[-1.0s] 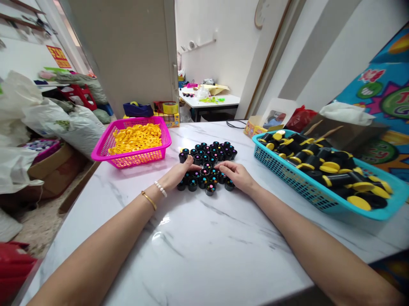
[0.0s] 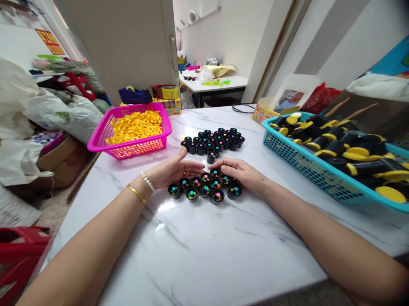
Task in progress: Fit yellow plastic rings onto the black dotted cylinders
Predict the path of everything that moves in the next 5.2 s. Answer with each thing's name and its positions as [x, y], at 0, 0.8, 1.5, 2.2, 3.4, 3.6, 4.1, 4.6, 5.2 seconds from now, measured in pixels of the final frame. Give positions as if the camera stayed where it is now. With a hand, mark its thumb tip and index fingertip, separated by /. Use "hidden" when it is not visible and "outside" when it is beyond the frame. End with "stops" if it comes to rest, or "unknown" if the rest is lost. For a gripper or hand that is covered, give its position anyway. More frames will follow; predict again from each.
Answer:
bunch of black dotted cylinders: [204, 187] [205, 195] [206, 204] stops
black dotted cylinder: [212, 158] [212, 158] [212, 158] [215, 160] [212, 179] stops
black dotted cylinder: hidden hidden hidden [205, 163] [203, 185] stops
left hand: [188, 148]/[207, 169] [183, 156]/[204, 171] [185, 159]/[194, 171] [216, 166]/[213, 161] [176, 134]/[183, 138] [172, 132]/[181, 137] [173, 130]/[182, 136] [175, 132]/[184, 139] [177, 133]/[185, 139]
right hand: [218, 169]/[210, 169] [214, 174]/[207, 176] [230, 151]/[226, 156] [229, 164]/[216, 156] [241, 111]/[236, 121] [242, 114]/[236, 123] [232, 127]/[233, 128] [236, 129]/[235, 129] [238, 135]/[235, 129]

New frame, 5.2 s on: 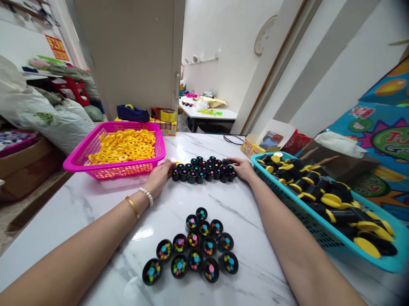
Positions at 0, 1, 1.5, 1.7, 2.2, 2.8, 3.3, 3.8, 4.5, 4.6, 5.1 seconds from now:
left hand: [170, 159]/[178, 165] [178, 166]/[179, 166] [179, 167]/[179, 166] [180, 168]/[180, 166] [181, 168]/[180, 166] [181, 168]/[180, 167] [181, 168]/[180, 167] [180, 167]/[181, 167] stops
right hand: [228, 165]/[226, 159] [234, 162]/[234, 158] [230, 159]/[230, 152] [231, 160]/[230, 152] [232, 157]/[233, 156] [232, 155]/[232, 154] [233, 156]/[235, 153] [228, 153]/[231, 151] [236, 161]/[232, 160] [238, 161]/[234, 159] [234, 162]/[231, 160]

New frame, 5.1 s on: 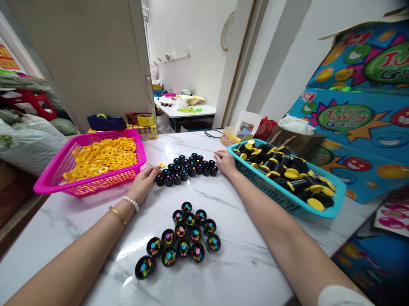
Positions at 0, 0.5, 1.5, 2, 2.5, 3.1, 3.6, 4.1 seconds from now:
yellow cardboard box with window lid: [238, 132] [238, 132] [238, 132] [227, 135] [217, 138] stops
left hand: [160, 169]/[162, 169] [156, 165]/[162, 168] [156, 166]/[163, 168] [159, 166]/[164, 169] [159, 167]/[165, 169] [161, 168]/[164, 169] [175, 188]/[169, 169] [178, 192]/[173, 174]
right hand: [214, 156]/[212, 155] [209, 154]/[211, 155] [206, 132]/[211, 132] unknown

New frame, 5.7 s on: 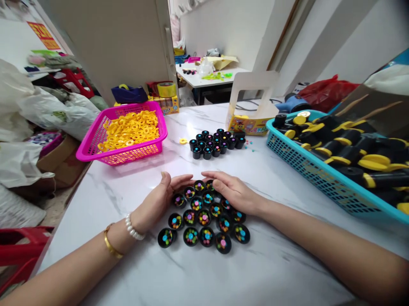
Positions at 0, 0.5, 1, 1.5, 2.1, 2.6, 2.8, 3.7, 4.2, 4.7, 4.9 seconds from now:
bunch of black dotted cylinders: [213, 144] [213, 144] [213, 144] [213, 144] [213, 145] [213, 152] [212, 156] [207, 172] [205, 174] stops
left hand: [167, 170]/[194, 176] [165, 156]/[184, 161] [177, 131]/[190, 136] [181, 123]/[193, 129] [193, 111]/[214, 123] [194, 119]/[214, 132] [193, 123]/[213, 136] [186, 140]/[207, 150] [185, 144]/[205, 153] [169, 140]/[185, 149] [179, 145]/[183, 150]
right hand: [212, 180]/[202, 173] [243, 144]/[229, 145] [246, 127]/[240, 132] [237, 124]/[231, 128] [232, 120]/[219, 126] [228, 130]/[216, 136] [227, 134]/[214, 139] [220, 149]/[209, 151] [220, 152]/[207, 152] [231, 144]/[217, 145] [231, 145]/[217, 148]

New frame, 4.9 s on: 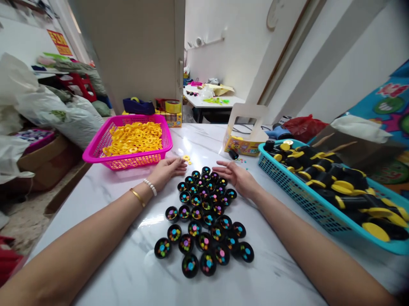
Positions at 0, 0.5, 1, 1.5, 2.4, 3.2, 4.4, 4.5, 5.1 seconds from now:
black dotted cylinder: [233, 154] [233, 154] [233, 154] [234, 154] [220, 153] [217, 160] stops
left hand: [184, 156]/[186, 162] [188, 164]/[187, 164] [184, 157]/[187, 161] [230, 157]/[236, 152] [224, 156]/[225, 149] [220, 165]/[221, 158] stops
right hand: [230, 161]/[217, 163] [223, 177]/[219, 177] [240, 152]/[240, 151] [245, 154]/[241, 151] [239, 149]/[237, 146] [243, 154]/[244, 155] [245, 158]/[241, 156] [244, 160]/[241, 160] [254, 165]/[250, 165]

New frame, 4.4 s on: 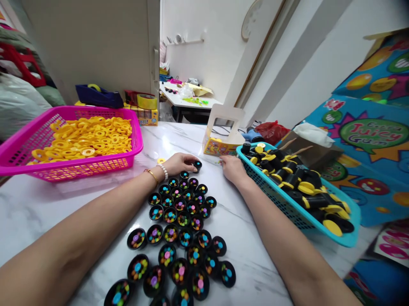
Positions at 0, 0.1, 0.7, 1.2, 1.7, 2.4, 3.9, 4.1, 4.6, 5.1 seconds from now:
right hand: [224, 161]/[219, 159] [223, 163]/[220, 163] [232, 168]/[228, 168] [201, 164]/[198, 163] [251, 208]/[245, 200] [280, 226]/[287, 237] [221, 164]/[215, 163] [223, 164]/[219, 165] [222, 165]/[220, 164] [201, 163]/[196, 163]

